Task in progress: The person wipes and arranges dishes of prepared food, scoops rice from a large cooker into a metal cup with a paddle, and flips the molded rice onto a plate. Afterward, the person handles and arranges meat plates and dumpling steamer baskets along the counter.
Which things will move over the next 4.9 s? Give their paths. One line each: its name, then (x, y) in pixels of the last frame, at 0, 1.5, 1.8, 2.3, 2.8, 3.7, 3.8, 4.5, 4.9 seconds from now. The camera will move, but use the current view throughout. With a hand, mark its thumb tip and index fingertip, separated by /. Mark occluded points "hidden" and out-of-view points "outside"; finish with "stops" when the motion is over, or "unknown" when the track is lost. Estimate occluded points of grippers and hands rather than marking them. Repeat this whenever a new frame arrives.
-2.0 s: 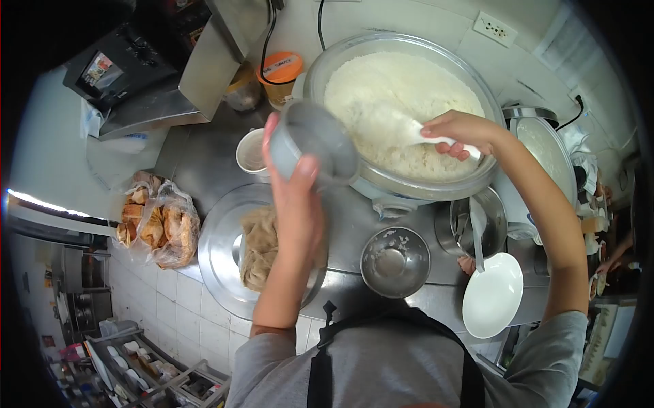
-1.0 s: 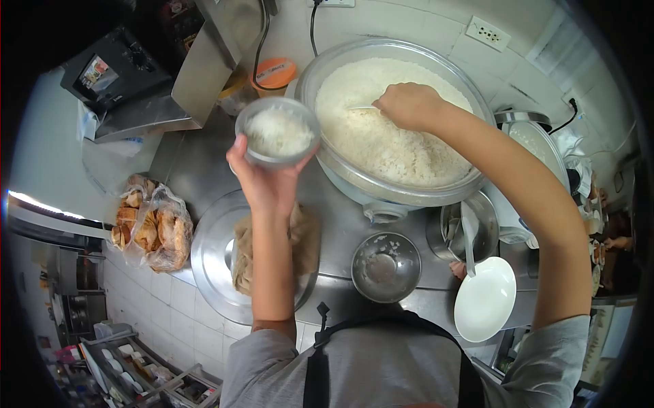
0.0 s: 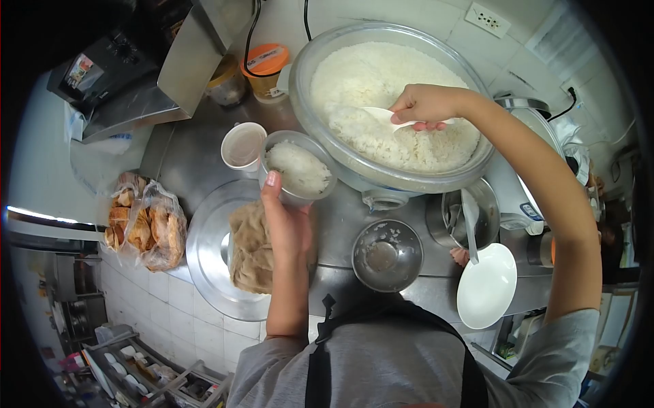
small metal cup: (298, 168) (380, 75) (387, 71) (372, 76) (323, 62) (305, 82) (305, 88) (382, 66) (393, 56)
white rice paddle: (386, 117) (402, 70) (459, 65) (419, 63) (400, 80) (395, 125) (400, 113) (401, 65) (421, 56)
left hand: (267, 174)/(280, 155) (355, 45)/(384, 57) (361, 42)/(391, 53) (350, 42)/(389, 56) (290, 40)/(329, 39) (265, 60)/(301, 57) (267, 65)/(303, 62) (358, 37)/(381, 39) (367, 24)/(398, 31)
right hand: (398, 122)/(398, 129) (457, 110)/(428, 76) (454, 92)/(441, 55) (467, 96)/(450, 67) (428, 86)/(413, 74) (407, 122)/(414, 132) (421, 113)/(423, 126) (423, 124)/(423, 80) (451, 107)/(447, 67)

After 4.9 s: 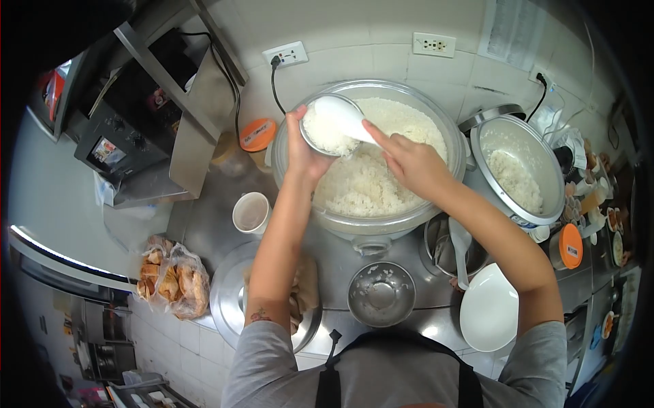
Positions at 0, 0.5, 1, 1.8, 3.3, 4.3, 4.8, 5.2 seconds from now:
small metal cup: (331, 125) (340, 126) (347, 139) (355, 143) (414, 329) (419, 329) stops
white rice paddle: (347, 119) (351, 133) (358, 131) (377, 135) (429, 331) (436, 310) (421, 321) (428, 318)
left hand: (301, 107)/(333, 100) (307, 101)/(350, 109) (320, 108)/(355, 116) (325, 122)/(358, 120) (397, 327)/(398, 316) (400, 327)/(401, 317) (401, 326)/(397, 308) (403, 329)/(401, 310)
right hand: (386, 154)/(370, 121) (404, 143)/(380, 122) (398, 147)/(384, 125) (414, 170)/(408, 141) (438, 361)/(437, 343) (445, 344)/(428, 326) (435, 343)/(419, 334) (442, 344)/(429, 328)

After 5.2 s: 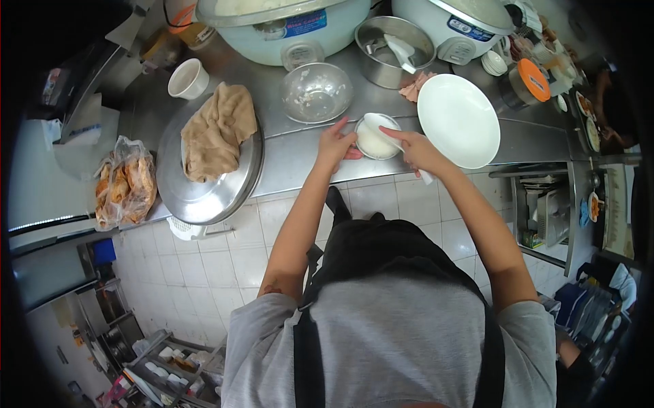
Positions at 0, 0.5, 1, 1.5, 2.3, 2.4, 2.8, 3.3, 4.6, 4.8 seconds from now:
small metal cup: (377, 137) (381, 135) (377, 127) (379, 126) (379, 126) (379, 126) (379, 126) (376, 121) (457, 127) (457, 126)
white rice paddle: (384, 130) (390, 124) (386, 121) (433, 37) (402, 45) stops
large metal cooker lid: (209, 159) (209, 159) (209, 159) (208, 157) (256, 24) outside outside stops
tan towel: (218, 132) (218, 132) (218, 132) (218, 128) (259, 6) outside outside outside stops
left hand: (357, 137)/(350, 121) (373, 150)/(358, 131) (381, 146)/(361, 128) (200, 155)/(179, 142) outside outside outside outside (456, 143)/(457, 141) (457, 142)/(458, 141)
right hand: (407, 147)/(386, 129) (415, 145)/(398, 121) (396, 143)/(392, 116) (455, 56)/(449, 32) (419, 126)/(420, 98) (402, 120)/(402, 92) (422, 152)/(437, 124) (374, 145)/(382, 92) (465, 130)/(466, 130) (463, 126)/(465, 128)

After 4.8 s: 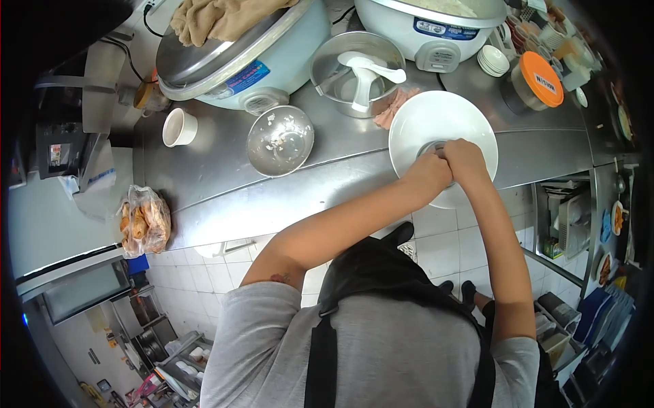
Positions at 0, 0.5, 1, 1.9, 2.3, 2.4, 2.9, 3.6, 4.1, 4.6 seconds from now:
small metal cup: (436, 158) (443, 164) (443, 164) (496, 283) (498, 300) (496, 299) (495, 256) (483, 231) (487, 297) (538, 298)
steel mixing bowl: (280, 141) (280, 141) (307, 133) outside outside outside outside outside hidden hidden
white plate: (442, 148) (442, 148) (445, 150) (503, 267) (504, 289) (502, 287) (502, 238) (495, 215) (501, 284) (543, 291)
pink rag: (392, 108) (392, 108) (392, 108) (432, 135) (509, 134) (513, 145) (237, 232) (275, 136) (226, 150) (510, 116)
left hand: (437, 177)/(440, 175) (266, 166)/(256, 153) (257, 149)/(266, 131) (437, 136)/(435, 123) (525, 146)/(529, 141) (532, 154)/(535, 157) (240, 223)/(236, 220) (293, 148)/(298, 142) (254, 164)/(255, 150) (505, 113)/(510, 119)
right hand: (444, 158)/(447, 160) (412, 165)/(413, 148) (472, 195)/(489, 187) (485, 316)/(487, 299) (483, 335)/(487, 322) (483, 334)/(488, 321) (506, 290)/(506, 272) (489, 288)/(497, 266) (471, 336)/(479, 324) (513, 327)/(518, 315)

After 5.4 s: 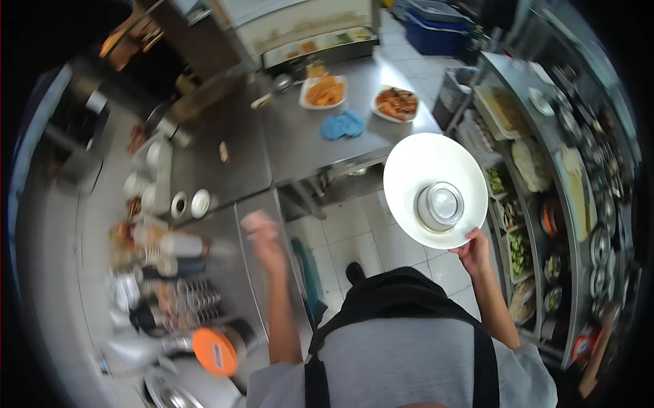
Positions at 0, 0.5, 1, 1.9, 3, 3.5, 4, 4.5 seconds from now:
small metal cup: (440, 206) (526, 141) (505, 73) hidden hidden hidden hidden hidden
white plate: (435, 191) (529, 134) (505, 70) (517, 72) stops
pink rag: (257, 224) (247, 240) (248, 260) stops
wooden clothespin: (261, 101) (261, 101) (261, 101) (261, 101) (265, 28) hidden hidden hidden
wooden clothespin: (224, 152) (224, 152) (224, 152) (224, 152) (240, 143) (244, 103) (279, 55) hidden
left hand: (273, 238)/(275, 233) (272, 230)/(270, 226) (273, 254)/(253, 250) (248, 171)/(236, 168) (228, 136)/(219, 135) (237, 94)/(202, 96) (270, 63)/(244, 46) (290, 119)/(290, 116)
right hand: (468, 234)/(454, 224) (534, 166)/(529, 160) (512, 86)/(506, 83) (331, 86)/(331, 89) (263, 26)/(260, 26) (247, 54)/(248, 55) (279, 40)/(277, 41) (281, 28)/(280, 23)

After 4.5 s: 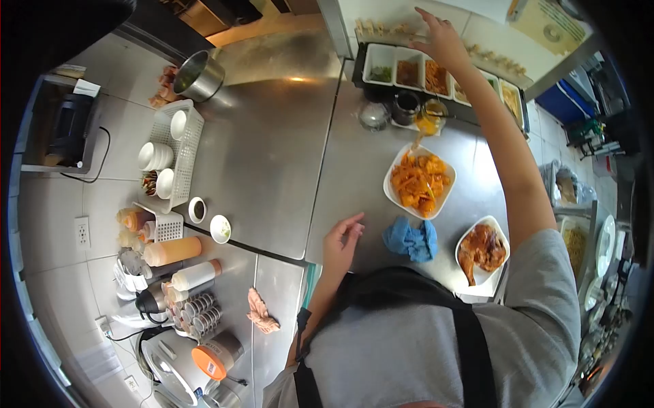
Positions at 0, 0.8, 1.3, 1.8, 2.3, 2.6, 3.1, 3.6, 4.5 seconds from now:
pink rag: (262, 311) (262, 311) (262, 311) (262, 311) (262, 311) (262, 311) (262, 311) (247, 292) (279, 212)
blue cloth: (411, 239) (436, 317) (500, 313) (503, 223) (490, 257) (433, 294) (405, 324) (405, 324) hidden
white dish of roast chicken: (481, 250) (481, 250) (484, 253) (478, 247) (457, 259) (412, 255) (331, 253) stops
white dish of orange food: (419, 181) (419, 181) (419, 181) (419, 181) (419, 181) (419, 181) (409, 202) (396, 229) (396, 229)
left hand: (358, 226)/(360, 215) (427, 289)/(430, 285) (473, 281)/(473, 278) (484, 222)/(477, 218) (435, 274)/(432, 262) (397, 282)/(394, 269) (330, 290)/(330, 280) (301, 329)/(306, 319) (266, 371)/(263, 361)
right hand: (416, 35)/(419, 25) (433, 315)/(440, 311) (503, 305)/(507, 301) (495, 214)/(493, 208) (488, 258)/(489, 243) (445, 272)/(441, 259) (418, 236)/(416, 216) (251, 314)/(243, 312) (253, 305)/(249, 300)

